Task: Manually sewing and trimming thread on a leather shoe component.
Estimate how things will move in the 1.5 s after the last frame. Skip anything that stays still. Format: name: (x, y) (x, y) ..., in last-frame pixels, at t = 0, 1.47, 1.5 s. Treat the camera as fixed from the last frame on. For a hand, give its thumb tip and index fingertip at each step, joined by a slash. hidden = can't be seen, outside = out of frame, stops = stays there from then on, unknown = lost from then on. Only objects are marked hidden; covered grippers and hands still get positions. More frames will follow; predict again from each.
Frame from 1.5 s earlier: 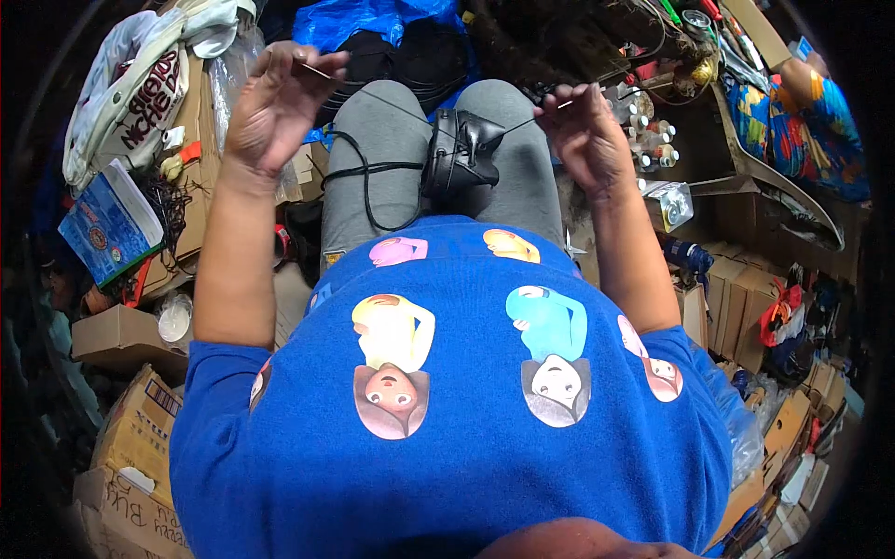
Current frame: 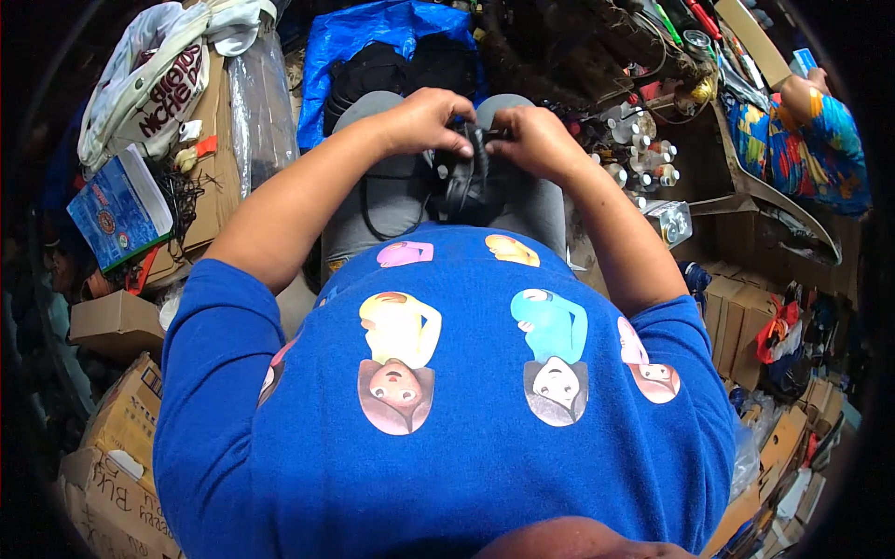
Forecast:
right hand: (497, 149)/(497, 131) (509, 168)/(503, 156) (506, 168)/(501, 156)

